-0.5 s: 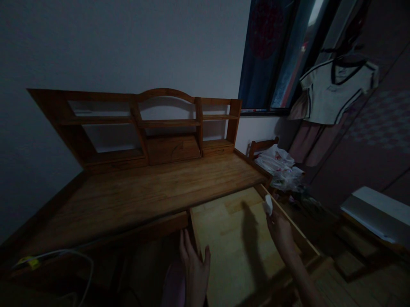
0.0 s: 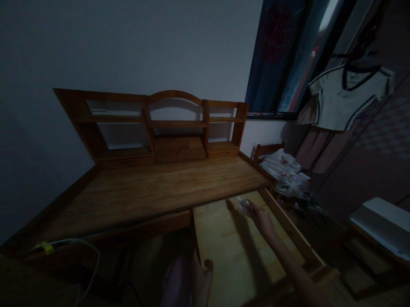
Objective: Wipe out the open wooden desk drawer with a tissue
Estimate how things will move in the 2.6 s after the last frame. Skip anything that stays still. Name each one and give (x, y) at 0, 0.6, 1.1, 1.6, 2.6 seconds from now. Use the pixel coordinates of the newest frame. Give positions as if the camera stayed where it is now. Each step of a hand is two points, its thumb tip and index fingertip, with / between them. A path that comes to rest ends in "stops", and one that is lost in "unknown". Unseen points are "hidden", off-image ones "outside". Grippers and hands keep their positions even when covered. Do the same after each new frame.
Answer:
white tissue: (245, 206) (240, 203) (220, 219) (254, 205) (265, 208)
left hand: (209, 260)/(200, 241) (209, 260)/(204, 242) (212, 258)/(207, 244) (212, 256)/(208, 243) (206, 255)/(203, 245)
right hand: (250, 208)/(247, 201) (247, 212)/(241, 203) (222, 236)/(218, 221) (247, 213)/(245, 205) (270, 222)/(263, 210)

